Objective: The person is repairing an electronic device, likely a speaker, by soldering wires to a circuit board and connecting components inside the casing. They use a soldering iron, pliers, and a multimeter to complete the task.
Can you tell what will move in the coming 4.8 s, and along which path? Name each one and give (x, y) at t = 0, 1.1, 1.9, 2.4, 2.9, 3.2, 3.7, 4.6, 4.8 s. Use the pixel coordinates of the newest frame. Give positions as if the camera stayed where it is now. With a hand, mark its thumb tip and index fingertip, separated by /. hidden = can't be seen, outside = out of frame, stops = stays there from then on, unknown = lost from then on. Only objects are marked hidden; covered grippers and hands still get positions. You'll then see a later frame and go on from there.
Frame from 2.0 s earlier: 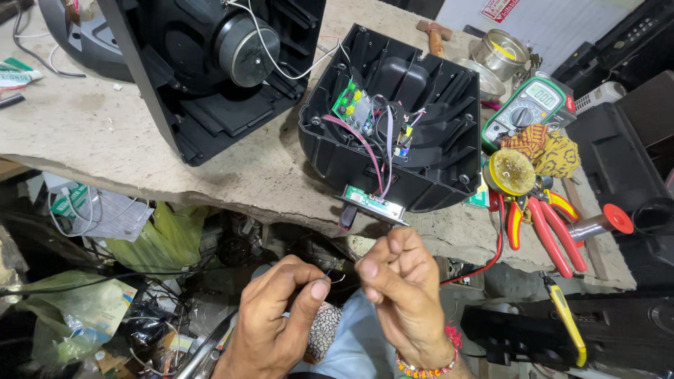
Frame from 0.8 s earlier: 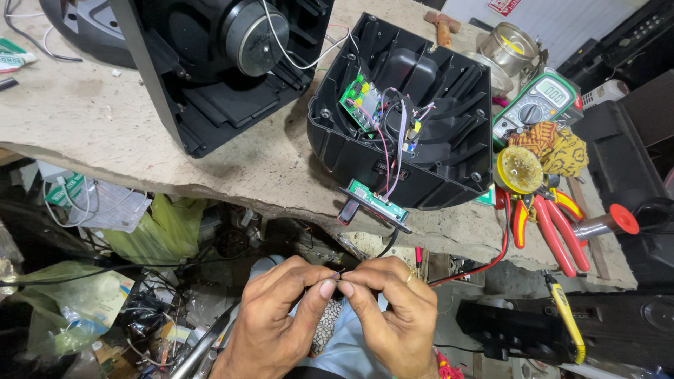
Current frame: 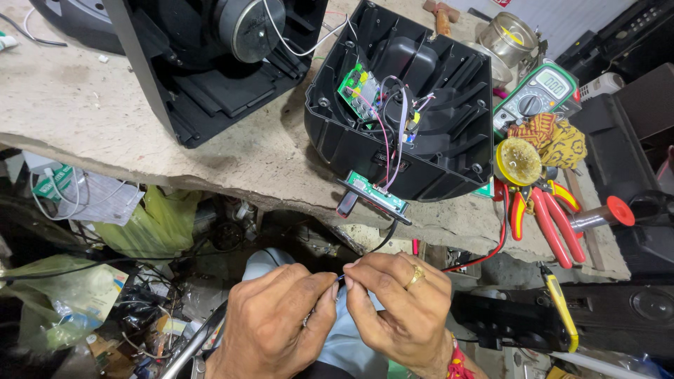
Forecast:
black cable with stripped wire ends: (341, 279) (358, 290) (357, 285) (356, 277) (352, 283) (351, 288) (347, 282) (369, 263) (364, 270)
round yellow flux tin: (518, 161) (518, 161) (518, 161) (518, 161) (518, 161) (518, 161) (518, 161) (446, 273) (401, 285)
left hand: (334, 289)/(328, 274) (346, 301)/(347, 289) (348, 295)/(347, 284) (342, 287)/(339, 281) (339, 292)/(337, 288) (338, 295)/(335, 294) (331, 286)/(328, 274) (354, 274)/(347, 270) (356, 278)/(348, 280)
right hand: (352, 274)/(352, 265) (367, 293)/(361, 284) (364, 279)/(364, 280) (372, 276)/(366, 263) (363, 283)/(365, 274) (362, 289)/(365, 282) (504, 205)/(548, 180) (414, 293)/(500, 259) (378, 302)/(442, 267)

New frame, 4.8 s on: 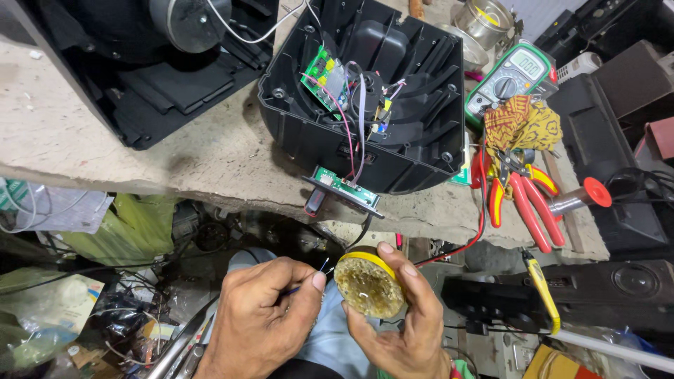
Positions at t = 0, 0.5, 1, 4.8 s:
black cable with stripped wire ends: (329, 271) (317, 274) (317, 281) hidden
round yellow flux tin: (369, 284) (356, 294) (358, 289) (432, 188)
yellow soldering iron: (541, 286) (541, 286) (541, 286) (586, 357)
left hand: (320, 280)/(312, 282) (319, 283)/(311, 285) (313, 291)/(304, 300) unknown
right hand: (348, 302)/(408, 263) (335, 309)/(392, 276) (337, 305)/(390, 272) (607, 326)/(591, 319)

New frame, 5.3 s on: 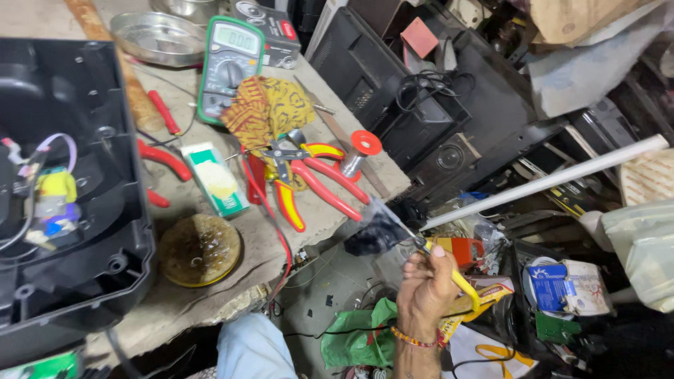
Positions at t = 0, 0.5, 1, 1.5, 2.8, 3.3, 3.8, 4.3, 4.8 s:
yellow soldering iron: (447, 267) (269, 325) (244, 363) (274, 339) (259, 365) (456, 284) (420, 261) (369, 230) (369, 230)
black speaker casing with circuit boards: (58, 189) (58, 189) (58, 189) (58, 189) (58, 189) (58, 189) (58, 189) (58, 189) outside
right hand: (446, 254)/(436, 251) (291, 330)/(297, 306) (242, 362)/(237, 334) (275, 345)/(262, 312) (253, 371)/(251, 344) (463, 283)/(457, 275) (414, 242)/(411, 242) (345, 231)/(340, 241) (181, 271)/(198, 183)

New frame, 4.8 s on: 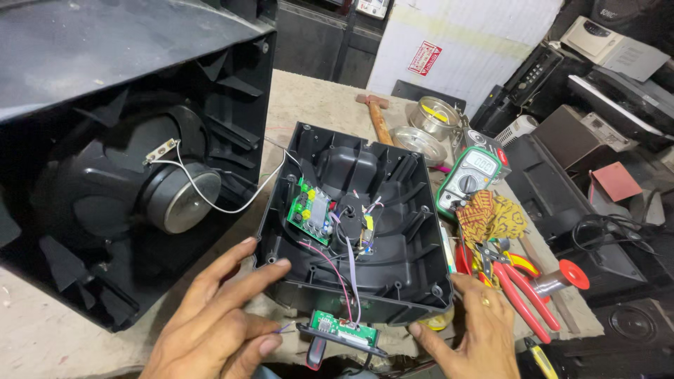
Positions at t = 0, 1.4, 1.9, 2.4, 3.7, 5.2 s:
black cable with stripped wire ends: (280, 331) hidden hidden hidden hidden (242, 282)
round yellow flux tin: (438, 319) (527, 227) (445, 297) (439, 294) (439, 294) hidden
yellow and red patterned cloth: (491, 218) (491, 218) (491, 218) (491, 218) (496, 207) (486, 198)
red-handled wire stripper: (516, 287) (516, 287) (516, 287) (564, 327) (522, 293) (522, 293)
red and yellow pliers: (495, 270) (495, 270) (495, 270) (528, 257) (500, 283) (500, 283)
green-handled cutter: hidden hidden hidden hidden (495, 230) (500, 264)
right hand: (416, 331)/(455, 273) (520, 254)/(555, 200) (447, 334)/(475, 287) (501, 285)/(508, 280) (506, 236)/(503, 222) (538, 254)/(541, 244)

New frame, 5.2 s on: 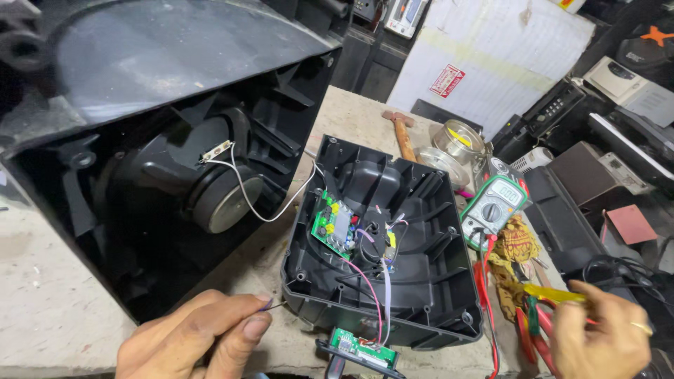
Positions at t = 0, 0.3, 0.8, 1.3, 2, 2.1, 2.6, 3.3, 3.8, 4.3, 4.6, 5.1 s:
black cable with stripped wire ends: (268, 306) (282, 267) (290, 272) (304, 283) (306, 286) (307, 287) (305, 288) (309, 288) stops
yellow screwdriver: (548, 294) (604, 272) (377, 181) (365, 193) (361, 204) (356, 203) (357, 206) (360, 204) stops
left hand: (272, 305)/(262, 294) (274, 275)/(272, 262) (283, 272)/(274, 265) (278, 284)/(286, 248) (302, 287)/(290, 280) (304, 288)/(291, 281) (305, 288)/(288, 281) (307, 287)/(288, 283) (308, 290)/(286, 282) (307, 291)/(286, 283) (308, 291)/(288, 284) (308, 291)/(292, 281)
right hand: (571, 303)/(574, 292) (655, 261)/(643, 250) (394, 175)/(398, 161) (383, 187)/(385, 175) (369, 200)/(377, 197) (362, 204)/(370, 198) (361, 204)/(368, 196) (361, 216)/(357, 200) (358, 212)/(355, 196) (356, 213)/(353, 198) (348, 210)/(355, 201) (352, 215)/(360, 199)

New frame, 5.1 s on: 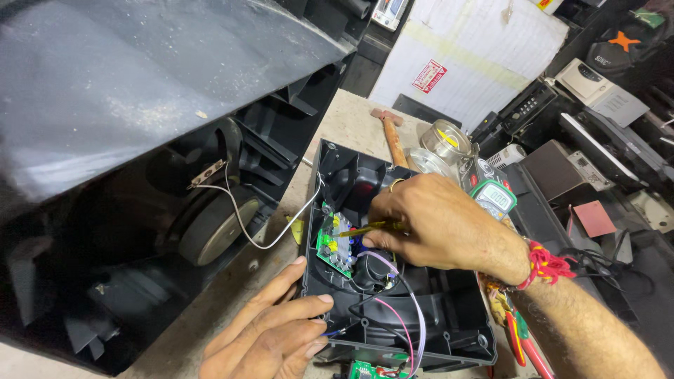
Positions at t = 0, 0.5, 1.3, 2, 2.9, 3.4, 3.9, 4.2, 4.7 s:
black cable with stripped wire ends: (333, 334) (335, 334) (332, 331) (332, 333) (308, 352) (278, 353) (300, 367) outside outside
round yellow flux tin: hidden hidden hidden hidden hidden hidden outside (563, 361) hidden
black speaker casing with circuit boards: (398, 263) (398, 263) (398, 263) (398, 263) (398, 263) (372, 277) (382, 295) (422, 318) (424, 318)
yellow screwdriver: (379, 225) (384, 221) (378, 221) (372, 228) (394, 239) outside outside outside (518, 313)
left hand: (329, 336)/(310, 326) (326, 336)/(312, 321) (326, 332)/(308, 325) (324, 333)/(305, 329) (305, 356)/(311, 336) (283, 369)/(268, 357) (294, 366)/(293, 360) outside outside
right hand: (369, 243)/(376, 224) (381, 239)/(386, 216) (371, 235)/(366, 214) (375, 222)/(376, 209) (409, 242)/(412, 214) outside/(502, 338) outside/(544, 369) (557, 372)/(585, 348) (508, 334)/(496, 306)

